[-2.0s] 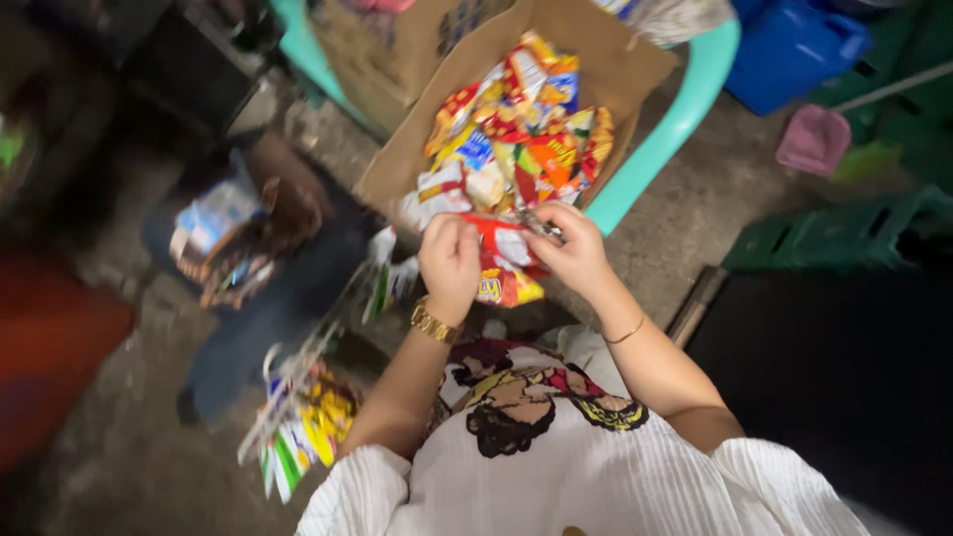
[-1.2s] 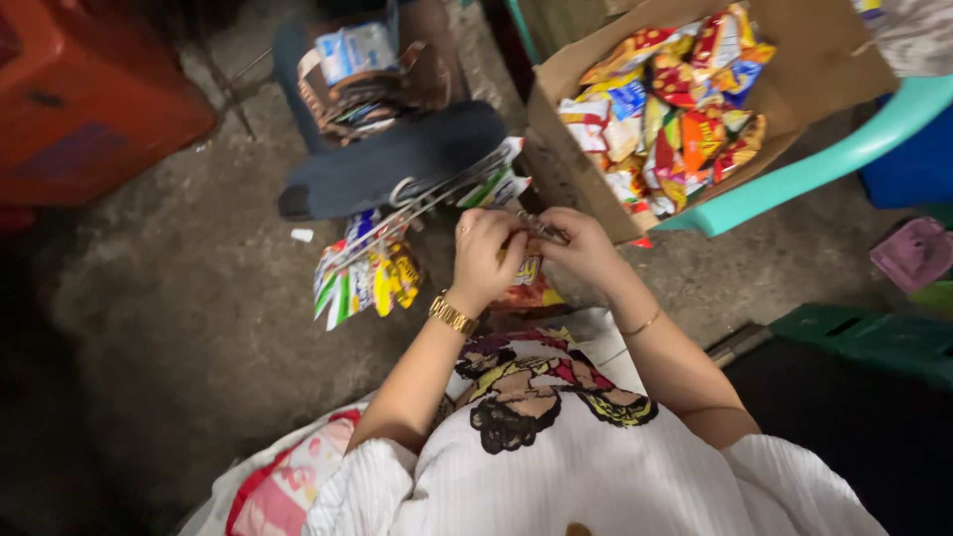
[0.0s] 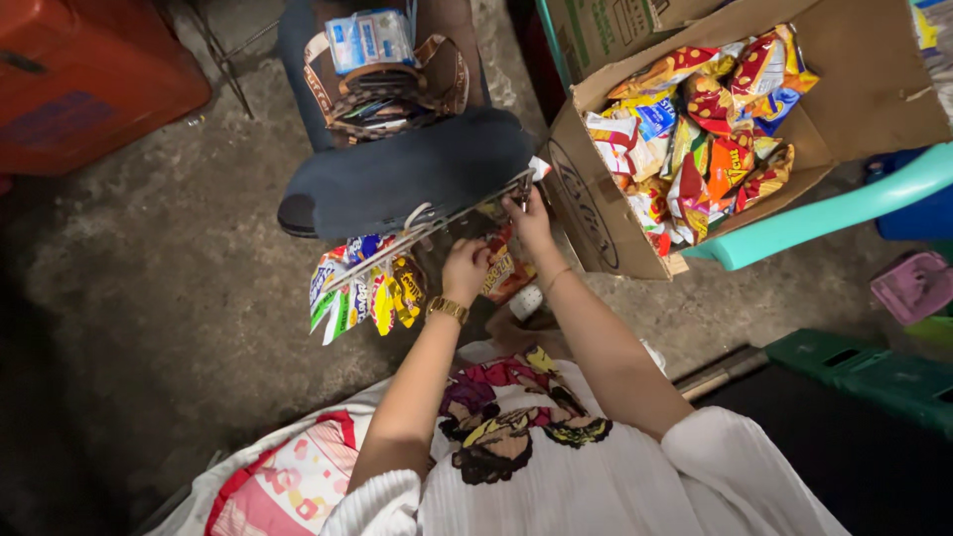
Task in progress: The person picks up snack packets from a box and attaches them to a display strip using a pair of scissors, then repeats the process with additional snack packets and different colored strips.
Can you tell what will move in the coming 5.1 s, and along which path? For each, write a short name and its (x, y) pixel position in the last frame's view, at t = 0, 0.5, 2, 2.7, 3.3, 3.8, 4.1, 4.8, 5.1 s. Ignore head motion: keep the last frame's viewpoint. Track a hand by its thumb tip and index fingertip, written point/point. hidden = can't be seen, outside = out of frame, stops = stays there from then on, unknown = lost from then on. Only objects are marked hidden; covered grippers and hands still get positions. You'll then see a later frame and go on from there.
metal scissor-like punch: (523, 191) (531, 191) (675, 221) (792, 239) (769, 198) (737, 168) (741, 167) (722, 153) (724, 161)
bunch of red and orange snack packets: (503, 264) (507, 253) (538, 237) hidden hidden hidden hidden hidden hidden
red and yellow chip packet: hidden hidden hidden (826, 69) (825, 61) (748, 105) (730, 134) (712, 135) (687, 153)
left hand: (486, 251)/(484, 245) (494, 236)/(494, 231) (630, 226)/(632, 192) (768, 177)/(774, 159) (781, 123)/(804, 94) (721, 113)/(729, 89) (711, 143)/(710, 130) (697, 127)/(690, 78) (690, 147)/(668, 136)
right hand: (503, 198)/(512, 183) (513, 205)/(518, 197) (651, 232)/(656, 212) (792, 233)/(788, 226) (756, 195)/(752, 193) (727, 162)/(721, 164) (727, 162)/(721, 164) (711, 150)/(709, 147) (713, 157)/(710, 155)

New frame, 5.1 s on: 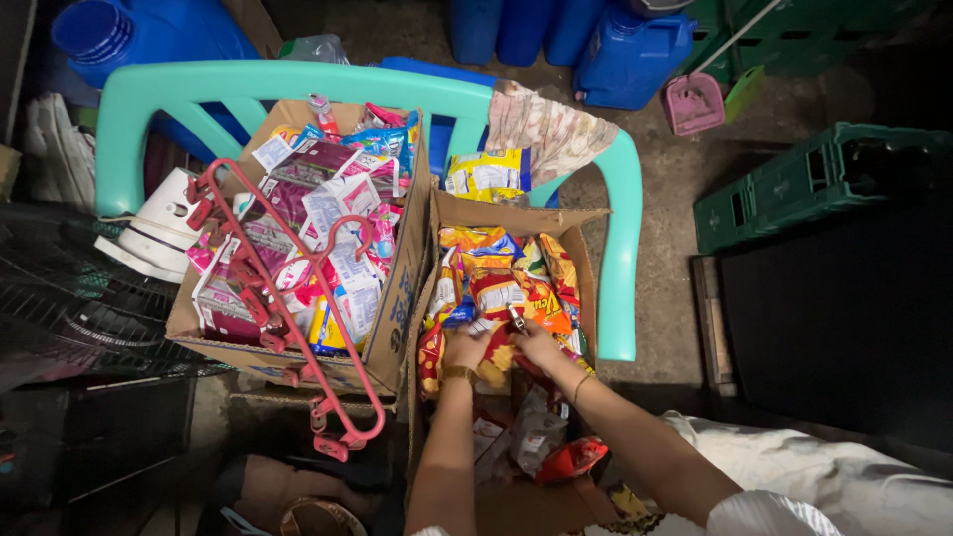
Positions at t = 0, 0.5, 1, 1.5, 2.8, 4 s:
metal scissor-like punch: (518, 322) (563, 316) (614, 289) (615, 298) (503, 274) (545, 384)
blue Cheezy snack packet: hidden (503, 270) (503, 270) (503, 270) (502, 267) (520, 463)
red and yellow chip packet: (496, 320) (522, 324) (559, 274) (533, 272) stops
left hand: (490, 332)/(471, 328) (508, 321)/(493, 311) (481, 331)/(463, 318) (493, 323)/(486, 312) (506, 350)/(490, 323) (522, 423)/(493, 392)
right hand: (508, 333)/(506, 325) (549, 330)/(549, 315) (595, 300)/(599, 286) (605, 299)/(606, 297) (498, 292)/(495, 271) (536, 405)/(530, 374)

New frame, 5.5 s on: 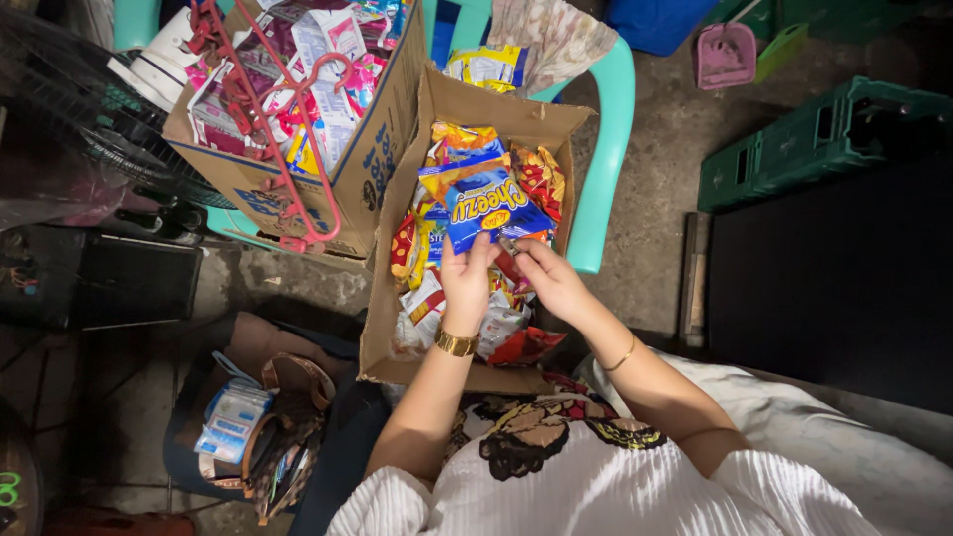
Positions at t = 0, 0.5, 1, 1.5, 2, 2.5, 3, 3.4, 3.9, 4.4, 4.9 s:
metal scissor-like punch: (509, 249) (520, 245) (518, 256) (501, 148) (501, 142) (501, 136) (527, 224) (526, 257) (533, 235) (491, 267) (491, 265)
blue Cheezy snack packet: (488, 201) (503, 194) (483, 226) (481, 214) (465, 204) (464, 221) (470, 307) (465, 340) (456, 333) (478, 329) (484, 333)
blue Cheezy snack packet: (465, 143) (465, 143) (465, 143) (465, 143) (483, 136) (481, 133) (498, 241) (493, 264) (454, 269) (466, 231) (467, 230)
left hand: (482, 235)/(474, 218) (492, 233)/(481, 212) (482, 234)/(478, 226) (466, 228)/(459, 217) (457, 229)/(454, 222) (437, 239)/(439, 233) (465, 245)/(462, 245) (472, 270)/(467, 270) (441, 268)/(443, 267) (459, 249)/(464, 257) (460, 253)/(465, 263)
right hand: (519, 259)/(511, 248) (533, 250)/(523, 244) (515, 270)/(513, 283) (494, 159)/(495, 153) (472, 153)/(488, 140) (494, 148)/(506, 139) (516, 237)/(517, 235) (513, 265)/(508, 262) (530, 239)/(518, 250) (498, 277)/(493, 268) (495, 274)/(494, 269)

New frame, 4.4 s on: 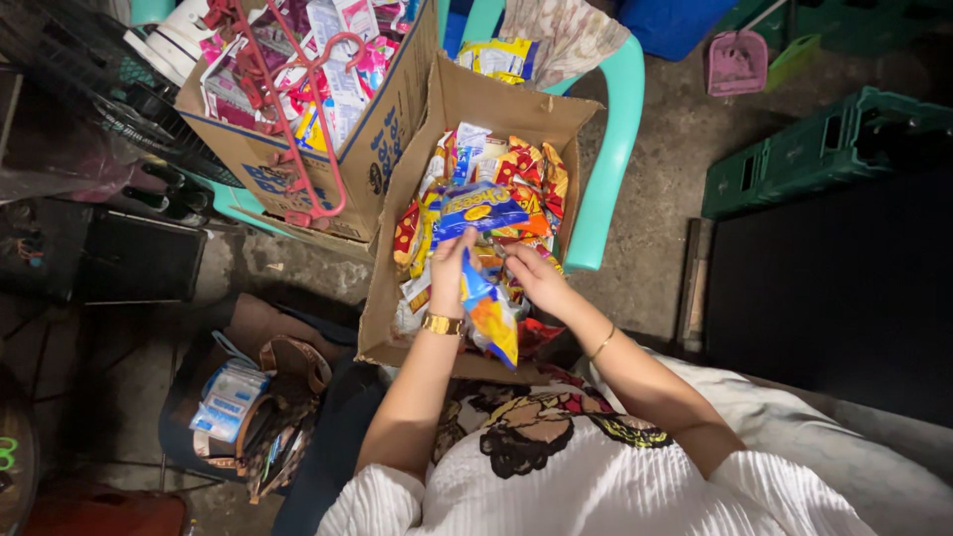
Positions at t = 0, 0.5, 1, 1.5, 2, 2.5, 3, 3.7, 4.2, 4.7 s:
metal scissor-like punch: (502, 250) (503, 246) (506, 240) (495, 243) (531, 210) (565, 180) (554, 239) (513, 243) (513, 241) (526, 254)
blue Cheezy snack packet: (488, 310) (496, 314) (501, 310) (484, 310) (450, 325) (468, 316) (476, 313) (510, 317) (514, 317) (512, 328)
blue Cheezy snack packet: (478, 210) (479, 208) (487, 205) (471, 209) (433, 256) (461, 294) (486, 291) (502, 298) (507, 297) (517, 288)
blue Cheezy snack packet: hidden hidden hidden hidden (481, 253) (515, 208) (484, 207) (477, 202) (478, 196) (507, 203)
left hand: (470, 230)/(475, 239) (471, 233)/(475, 243) (485, 234)/(484, 227) (470, 233)/(472, 231) (421, 256)/(413, 258) (431, 248)/(437, 245) (464, 233)/(467, 251) (491, 240)/(489, 244) (496, 242)/(493, 247) (502, 245)/(499, 256)
right hand: (508, 260)/(503, 251) (507, 255)/(505, 250) (514, 246)/(510, 250) (510, 250)/(509, 257) (495, 245)/(501, 228) (548, 202)/(546, 177) (570, 204)/(548, 221) (523, 249)/(506, 254) (527, 246)/(510, 254) (534, 252)/(532, 252)

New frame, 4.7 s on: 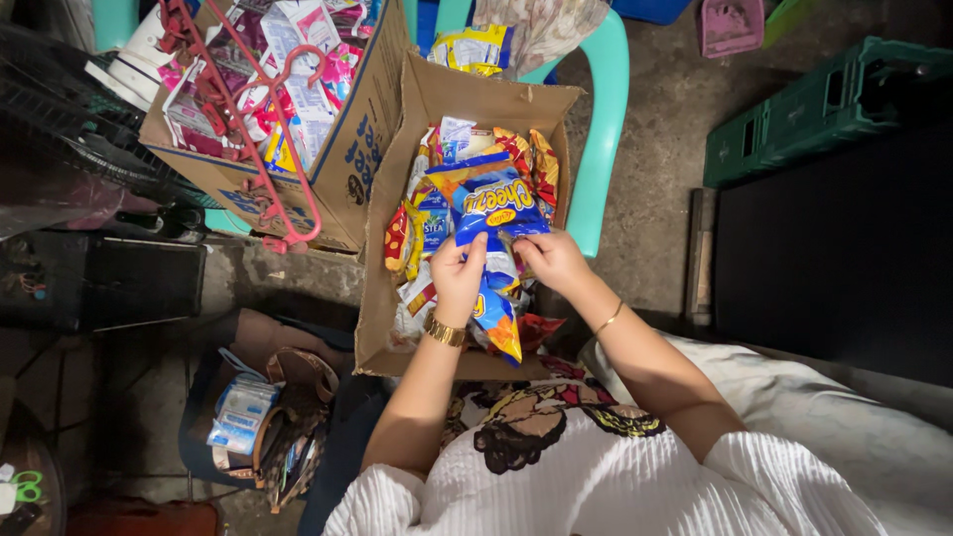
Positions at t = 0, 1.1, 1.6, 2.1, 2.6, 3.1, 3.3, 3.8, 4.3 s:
metal scissor-like punch: (511, 246) (516, 241) (458, 348) (381, 463) (396, 441) (348, 425) (337, 439) (343, 436) (351, 447)
blue Cheezy snack packet: (497, 320) (475, 364) (445, 481) outside outside outside outside outside outside
blue Cheezy snack packet: (499, 280) (480, 314) (439, 450) outside outside (368, 507) (362, 506) (348, 521) (373, 505)
blue Cheezy snack packet: (488, 197) (471, 245) (417, 345) (347, 457) (361, 503) (359, 473) (354, 478) (346, 491) (367, 476)
left hand: (484, 238)/(483, 249) (444, 285)/(449, 267) (434, 373)/(422, 352) (358, 484)/(351, 476) (363, 511)/(362, 502) (359, 484)/(353, 480) (350, 491)/(345, 486) (335, 500)/(332, 498) (347, 478)/(352, 472)
right hand: (519, 243)/(517, 244) (508, 251)/(516, 241) (461, 361)/(458, 349) (395, 468)/(378, 461) (394, 454)/(392, 431) (342, 443)/(336, 435) (337, 461)/(319, 449) (327, 445)/(327, 434) (329, 447)/(331, 438)

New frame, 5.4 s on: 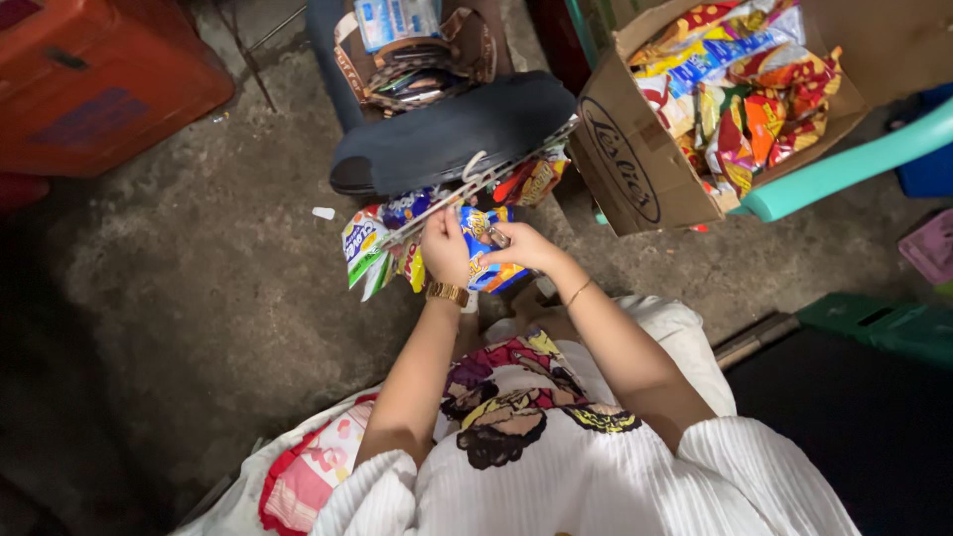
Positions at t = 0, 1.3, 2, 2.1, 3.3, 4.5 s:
metal scissor-like punch: (499, 237) (714, 225) hidden hidden (825, 234) (847, 226)
blue Cheezy snack packet: (479, 265) (847, 210) stops
blue Cheezy snack packet: (488, 253) (667, 238) stops
blue Cheezy snack packet: (482, 238) (751, 110) (846, 190) (865, 199) (803, 193) (801, 199)
red Mobi snack packet: hidden (686, 224) (803, 208) (798, 208) (836, 111) (845, 136)
left hand: (450, 210)/(453, 212) (720, 128)/(714, 127) (827, 178)/(840, 179) (847, 185)/(860, 185) (801, 164)/(813, 154) (777, 185)/(801, 176)
right hand: (486, 257)/(486, 244) (700, 234)/(711, 222) (813, 194)/(795, 183) (811, 194)/(791, 183) (858, 201)/(818, 216) (859, 204)/(838, 236)

